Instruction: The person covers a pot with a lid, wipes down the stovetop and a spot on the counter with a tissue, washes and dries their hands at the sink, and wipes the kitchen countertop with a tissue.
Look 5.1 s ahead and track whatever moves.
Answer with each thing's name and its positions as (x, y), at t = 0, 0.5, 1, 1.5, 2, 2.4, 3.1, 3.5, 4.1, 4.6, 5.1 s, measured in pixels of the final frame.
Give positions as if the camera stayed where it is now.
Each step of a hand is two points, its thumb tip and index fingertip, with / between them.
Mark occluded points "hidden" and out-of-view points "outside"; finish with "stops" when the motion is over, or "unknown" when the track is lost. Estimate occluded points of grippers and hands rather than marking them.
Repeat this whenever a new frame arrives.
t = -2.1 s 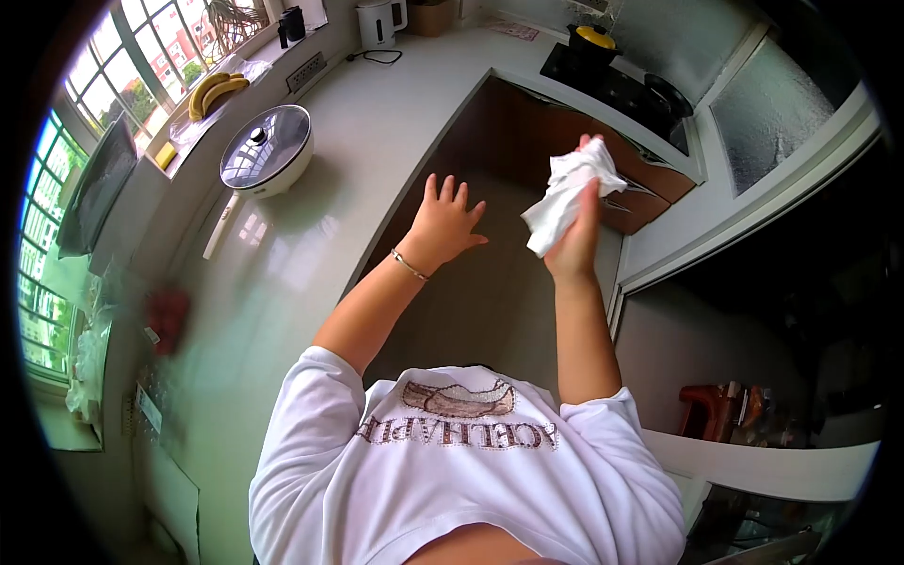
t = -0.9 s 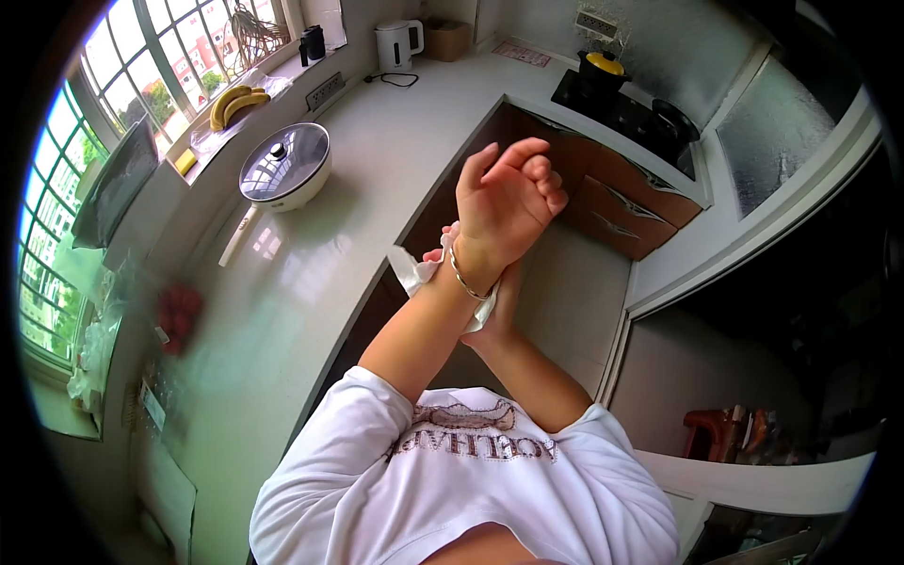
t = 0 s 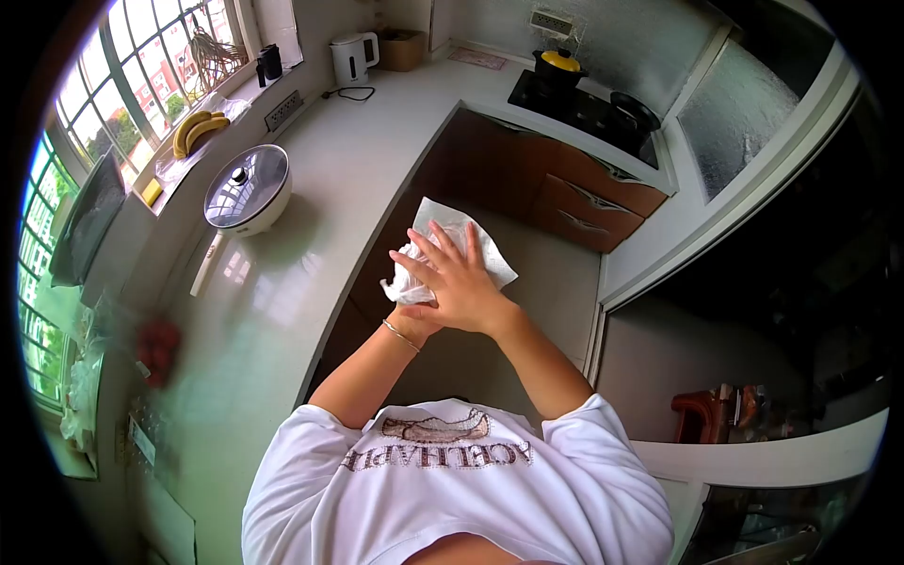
white paper tissue: (452, 254) (507, 302) (447, 269) (369, 292) (345, 333) (359, 375) (263, 361) (287, 273) (248, 386) (240, 399) (203, 340)
left hand: (433, 267)/(452, 234) (510, 319)/(522, 300) (423, 245)/(449, 230) (361, 278)/(388, 246) (316, 342)/(340, 303) (327, 381)/(347, 372) (243, 406)/(235, 403) (241, 419)/(232, 416) (230, 410)/(218, 408) (237, 468)/(225, 470) (244, 500)/(233, 504)
right hand: (408, 309)/(401, 256) (468, 168)/(429, 152) (397, 239)/(377, 220) (465, 247)/(402, 237) (428, 287)/(396, 276) (373, 356)/(369, 354) (264, 355)/(251, 336) (278, 285)/(272, 268) (264, 406)/(247, 408) (253, 422)/(237, 418) (208, 352)/(197, 340)

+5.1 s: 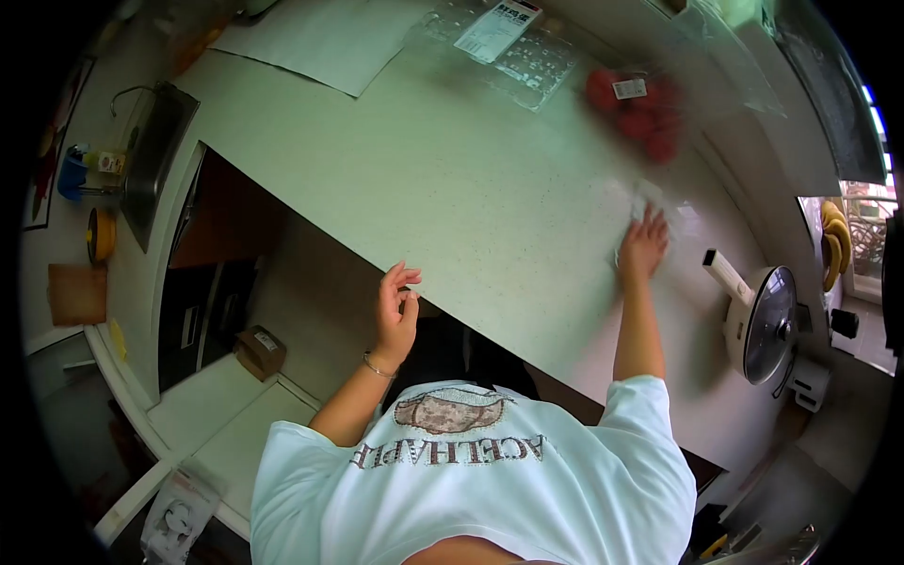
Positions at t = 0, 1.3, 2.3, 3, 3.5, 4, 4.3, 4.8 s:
white paper tissue: (651, 222) (329, 202) (635, 217) (704, 250) (706, 192) (609, 255) (682, 273) (691, 419)
left hand: (417, 294)/(406, 263) (346, 277)/(329, 249) (389, 278)/(396, 253) (390, 276)/(397, 250) (391, 276)/(397, 250) (390, 268)/(396, 245) (529, 225)/(559, 205) (736, 306)/(754, 287)
right hand: (634, 223)/(652, 206) (324, 234)/(309, 210) (623, 214)/(640, 194) (691, 240)/(707, 230) (699, 183)/(710, 173) (582, 254)/(600, 230) (673, 273)/(687, 259) (687, 409)/(702, 406)

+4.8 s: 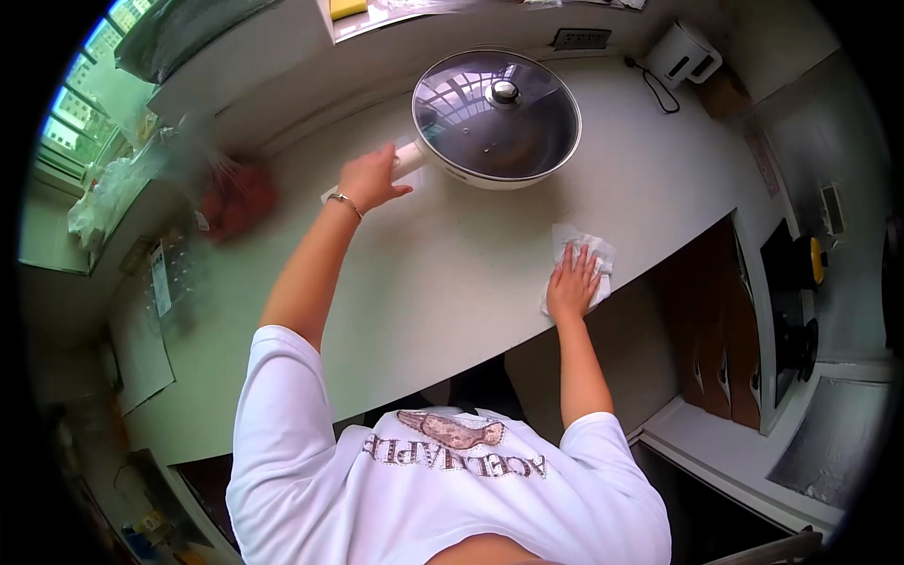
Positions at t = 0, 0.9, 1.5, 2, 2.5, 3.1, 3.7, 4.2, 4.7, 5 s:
white paper tissue: (579, 268) (578, 249) (467, 201) (480, 121) (578, 220) (603, 97) (573, 162) (643, 103) (694, 161) (601, 165)
cream pan with glass lid: (496, 120) (407, 186) (337, 197) (339, 168) (328, 163) (335, 159) stops
left hand: (406, 181)/(394, 147) (371, 296)/(346, 284) (367, 310)/(335, 310) (384, 274)/(357, 268) (342, 273)/(313, 255) (526, 259)/(516, 230) (547, 251)/(538, 229) stops
right hand: (560, 269)/(573, 246) (556, 260)/(561, 229) (450, 225)/(434, 203) (466, 123)/(463, 104) (553, 224)/(564, 199) (590, 95)/(589, 83) (573, 177)/(557, 160) (634, 102)/(635, 89) (682, 156)/(684, 145) (591, 172)/(579, 154)

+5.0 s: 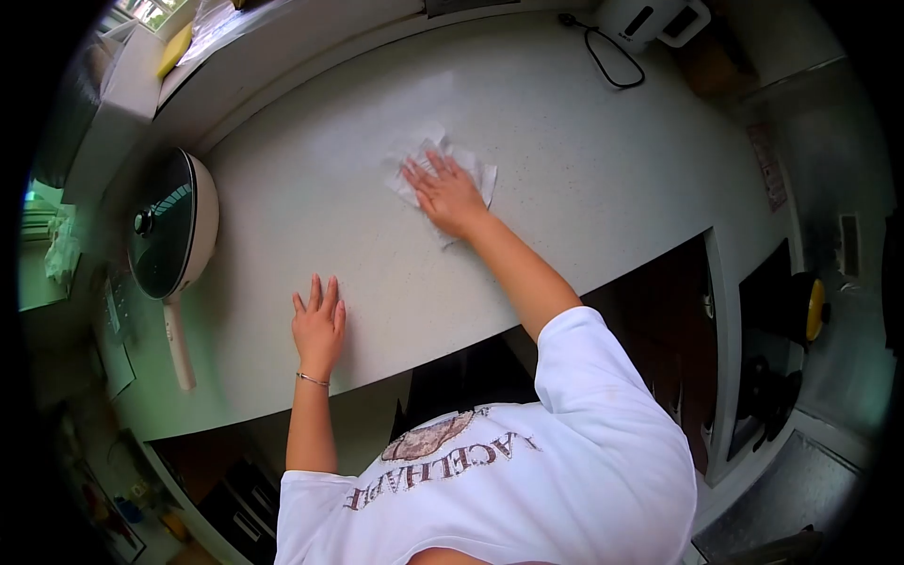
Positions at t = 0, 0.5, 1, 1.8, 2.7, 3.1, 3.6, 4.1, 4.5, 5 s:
white paper tissue: (442, 181) (499, 238) (495, 225) (367, 331) (354, 200) (704, 161) (573, 179) (765, 207) (745, 143) (743, 139)
left hand: (342, 304)/(336, 279) (344, 327)/(331, 298) (363, 328)/(353, 297) (335, 353)/(319, 328) (361, 339)/(326, 318) (530, 252)/(529, 213) (572, 226)/(574, 189) (630, 212)/(631, 189) stops
right hand: (420, 195)/(408, 169) (526, 207)/(493, 195) (506, 258)/(495, 216) (372, 359)/(359, 326) (339, 229)/(335, 194) (690, 162)/(701, 150) (563, 213)/(561, 172) (752, 200)/(761, 198) (731, 144)/(742, 137) (732, 143)/(738, 135)

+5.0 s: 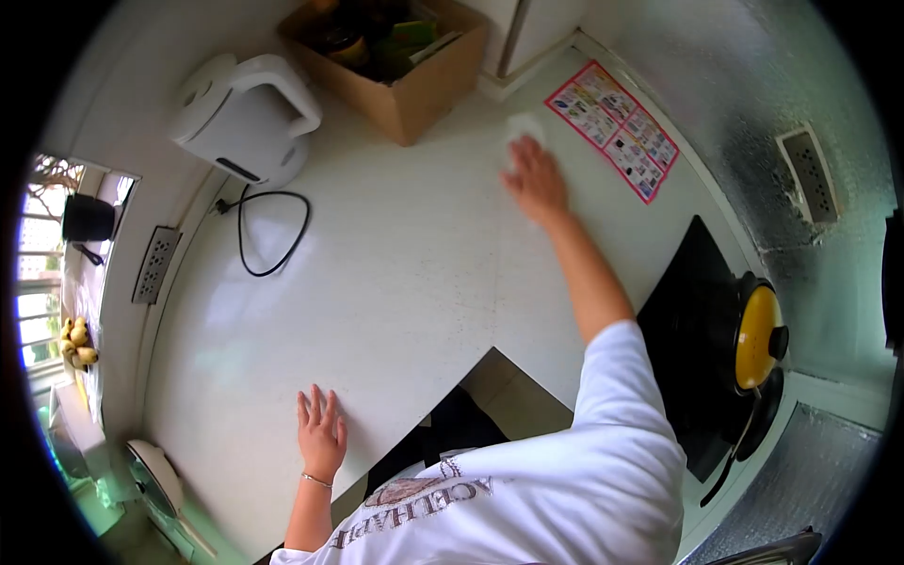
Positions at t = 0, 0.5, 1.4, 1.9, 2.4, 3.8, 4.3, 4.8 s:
white paper tissue: (527, 147) (448, 145) (337, 146) (265, 315) (244, 226) (183, 372) (248, 421) (243, 517)
left hand: (340, 420)/(334, 393) (333, 421)/(330, 393) (329, 426)/(323, 395) (315, 430)/(300, 406) (280, 466)/(264, 450) (270, 495)/(250, 483) (251, 523)/(240, 512) (259, 531)/(244, 523)
right hand: (505, 173)/(518, 145) (437, 183)/(445, 148) (340, 174)/(331, 145) (278, 327)/(253, 319) (241, 248)/(235, 219) (197, 389)/(182, 374) (257, 434)/(241, 416) (252, 521)/(239, 509)

